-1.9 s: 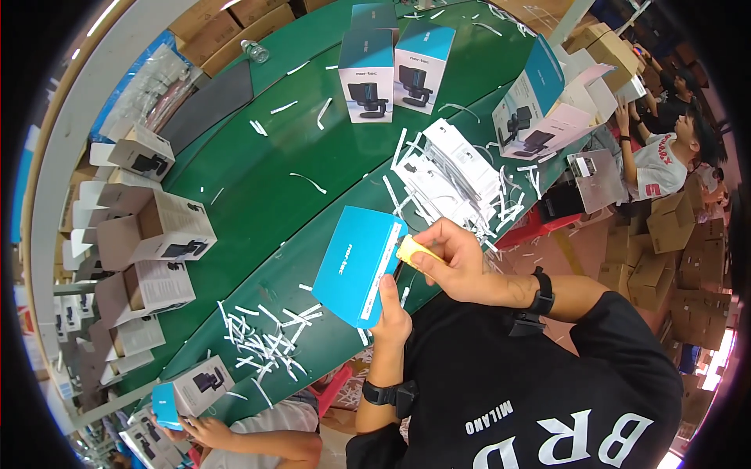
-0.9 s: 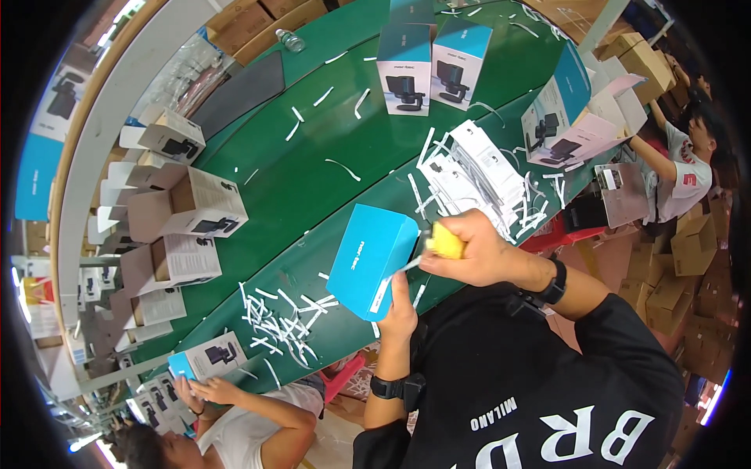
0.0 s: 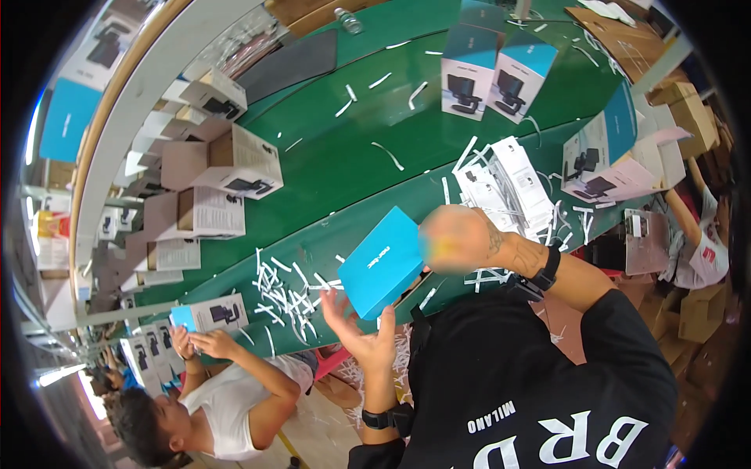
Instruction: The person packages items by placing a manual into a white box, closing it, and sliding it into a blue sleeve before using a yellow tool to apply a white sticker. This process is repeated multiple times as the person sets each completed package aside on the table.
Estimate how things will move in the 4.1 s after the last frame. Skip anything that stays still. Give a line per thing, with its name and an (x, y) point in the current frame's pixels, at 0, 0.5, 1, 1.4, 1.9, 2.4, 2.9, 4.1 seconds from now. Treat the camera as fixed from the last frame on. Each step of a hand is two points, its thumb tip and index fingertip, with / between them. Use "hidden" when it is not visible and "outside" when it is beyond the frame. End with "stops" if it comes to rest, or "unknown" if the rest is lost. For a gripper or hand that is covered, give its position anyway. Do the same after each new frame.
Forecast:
yellow utility knife: (442, 249) (448, 276) (437, 283) (466, 246) (539, 287) (570, 271) (534, 156) (315, 323)
blue and white webcam box: (383, 263) (391, 260) (392, 254) (404, 245) (429, 72) (477, 89) stops
blue and white webcam box: (231, 162) (231, 162) (231, 162) (231, 162) (231, 162) (255, 116) (332, 182) (335, 291)
white folded manual: hidden hidden hidden hidden hidden hidden (516, 154) (289, 288)
left hand: (375, 306)/(338, 290) (396, 317)/(373, 283) (421, 284)/(395, 231) (381, 295)/(391, 232) (445, 91)/(407, 57) (259, 126)/(257, 111) (329, 241)/(327, 243) (340, 351)/(298, 340)
right hand: (431, 272)/(429, 241) (445, 279)/(441, 261) (436, 283)/(426, 271) (459, 253)/(460, 242) (527, 292)/(531, 289) (559, 274)/(565, 274) (518, 166)/(537, 159) (323, 332)/(315, 318)

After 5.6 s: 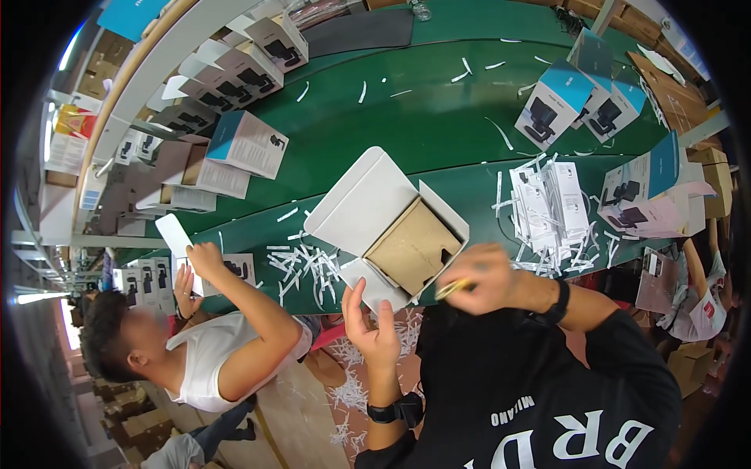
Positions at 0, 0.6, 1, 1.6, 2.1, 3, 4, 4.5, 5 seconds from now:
yellow utility knife: (455, 286) (455, 222) (456, 220) (491, 222) (467, 231) (490, 243) (465, 242) (413, 268) (393, 268)
blue and white webcam box: (405, 244) (402, 252) (423, 245) (451, 236) (408, 246) (433, 274) (428, 247) (414, 249) (417, 241)
left hand: (381, 305)/(358, 281) (369, 288)/(334, 274) (429, 289)/(395, 259) (477, 282)/(455, 236) (461, 288)/(435, 244) (483, 302)/(461, 254) (468, 288)/(459, 268) (466, 292)/(464, 284) (465, 289)/(464, 285)
right hand: (450, 284)/(449, 277) (439, 255)/(442, 219) (444, 257)/(453, 205) (481, 243)/(482, 207) (478, 237)/(471, 231) (490, 249)/(493, 242) (464, 255)/(460, 236) (412, 274)/(411, 256) (417, 278)/(408, 272)

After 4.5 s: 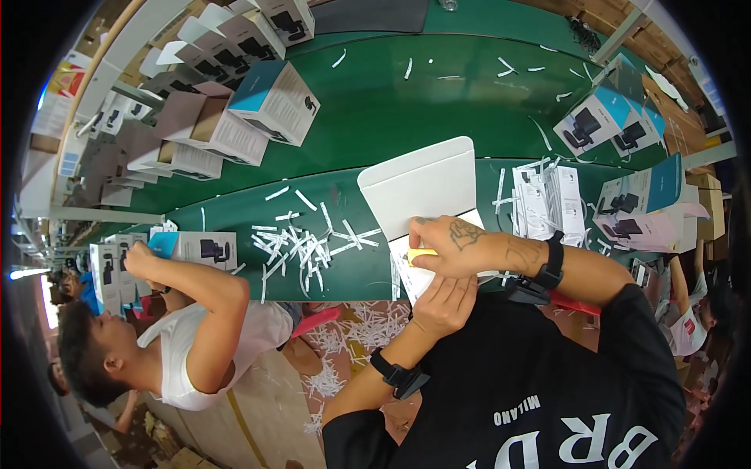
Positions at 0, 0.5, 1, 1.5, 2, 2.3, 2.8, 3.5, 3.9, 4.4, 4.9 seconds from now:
yellow utility knife: (420, 256) (398, 254) (377, 253) (404, 268) (395, 258) (489, 236) (504, 233) (526, 229) (521, 220) (528, 241) (569, 222)
blue and white webcam box: (428, 234) (428, 228) (411, 229) (442, 243) (449, 229) (438, 247) (477, 284) (477, 226) stops
white adhesive backing strip: hidden hidden hidden hidden hidden hidden hidden (481, 229) (486, 237) (485, 250) hidden
left hand: (472, 285)/(472, 275) (472, 281)/(472, 277) (454, 289)/(457, 281) (477, 314)/(479, 302) (482, 305)/(484, 289) (476, 312)/(478, 289) (486, 284)/(484, 277) (489, 236)/(489, 214) (487, 238)/(491, 217) (491, 245)/(495, 223) (488, 251)/(492, 235)
right hand: (419, 262)/(418, 243) (424, 267)/(415, 260) (385, 270)/(381, 249) (409, 281)/(408, 266) (408, 270)/(410, 258) (481, 241)/(484, 229) (522, 198)/(503, 193) (532, 232)/(529, 228) (524, 228)/(537, 215) (520, 237)/(527, 219) (550, 228)/(556, 198)

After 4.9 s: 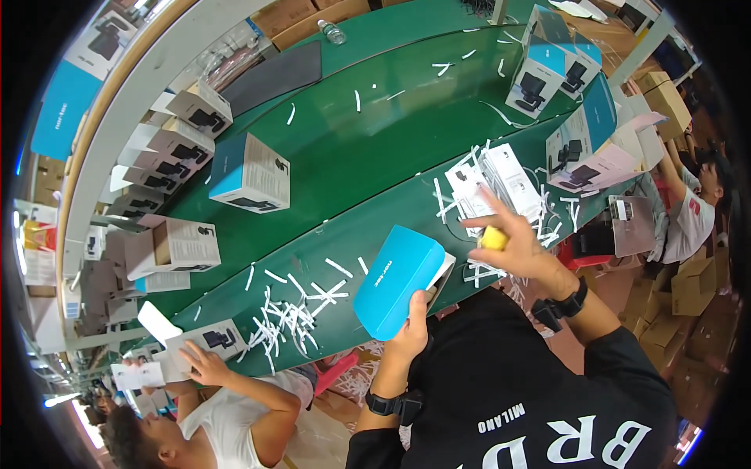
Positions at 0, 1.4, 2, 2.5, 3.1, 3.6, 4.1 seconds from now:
yellow utility knife: (493, 238) (466, 295) (463, 301) (461, 301) (457, 300) (456, 296) (459, 304)
blue and white webcam box: (401, 281) (401, 293) (401, 308) (403, 304) (402, 300) (400, 294) (399, 306)
left hand: (418, 296)/(419, 280) (437, 319)/(404, 291) (404, 354)/(379, 338) (405, 355)/(403, 359) (404, 358)/(396, 350) (399, 355)/(384, 341) (412, 347)/(355, 338)
right hand: (474, 253)/(472, 219) (458, 293)/(443, 286) (457, 305)/(443, 299) (452, 314)/(441, 295) (454, 303)/(436, 294) (452, 294)/(434, 287) (453, 307)/(435, 298)

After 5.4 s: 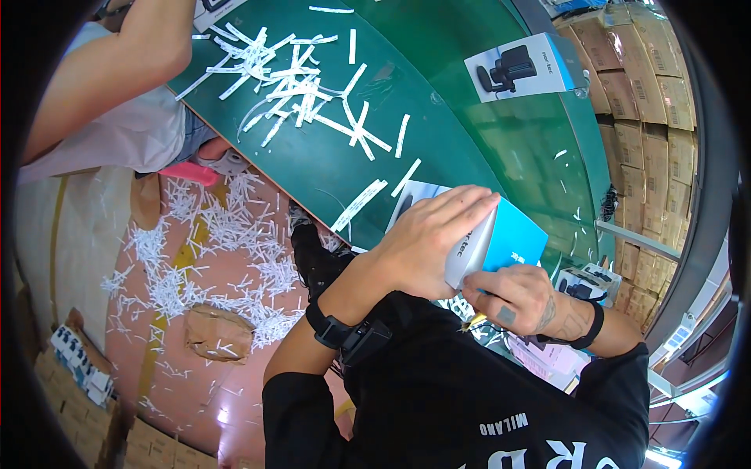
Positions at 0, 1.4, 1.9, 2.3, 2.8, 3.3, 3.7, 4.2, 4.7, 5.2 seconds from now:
yellow utility knife: (474, 321) (484, 307) (548, 288) (523, 300) (535, 299) (545, 297) (546, 300) (565, 296) (580, 267) (575, 283)
blue and white webcam box: (481, 240) (512, 240) (528, 232) (521, 228) (544, 228) (552, 235) (551, 239) (558, 253) (544, 239) (607, 221)
left hand: (465, 278)/(494, 193) (487, 269)/(512, 190) (488, 268)/(519, 244) (490, 269)/(513, 256) (516, 263)/(558, 238) (510, 263)/(569, 236) (504, 273)/(572, 244) (515, 282)/(568, 246) (501, 282)/(549, 205) (589, 240)/(620, 204)
right hand: (474, 294)/(478, 293) (490, 292)/(486, 270) (531, 283)/(551, 261) (517, 280)/(529, 276) (526, 280)/(544, 274) (536, 287)/(548, 283) (535, 296)/(548, 293) (553, 293)/(559, 288) (558, 285)/(592, 245) (564, 286)/(580, 265)

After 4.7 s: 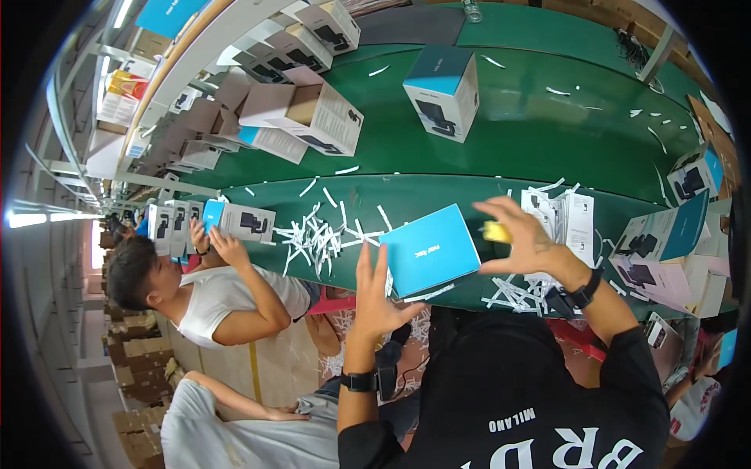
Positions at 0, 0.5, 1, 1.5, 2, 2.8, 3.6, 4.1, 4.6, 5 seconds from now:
yellow utility knife: (496, 232) (567, 226) (600, 245) (607, 263) (607, 257) (498, 269) (412, 151) (414, 146) (524, 211) (474, 213)
blue and white webcam box: (429, 250) (502, 161) (580, 91) (586, 105) stops
blue and white webcam box: (317, 115) (317, 115) (317, 115) (358, 122) (365, 135) (492, 211) (486, 223) (470, 225) (450, 222) (431, 207)
white folded manual: hidden (606, 221) (610, 203) (591, 235) (596, 224) (458, 235) (436, 204) (451, 180) hidden hidden
left hand: (412, 297)/(377, 249) (491, 202)/(484, 141) (567, 105)/(563, 67) (382, 86)/(371, 75) (371, 139)/(367, 132) (431, 253)/(418, 221) (429, 240)/(421, 193) (415, 237)/(407, 194) (393, 228)/(393, 194) (438, 256)/(438, 207)
right hand: (489, 263)/(482, 209) (542, 243)/(553, 206) (587, 245)/(596, 233) (593, 261)/(606, 261) (597, 258)/(606, 261) (501, 273)/(493, 241) (430, 183)/(435, 190) (432, 163)/(437, 163) (491, 207)/(506, 195) (444, 219)/(465, 185)

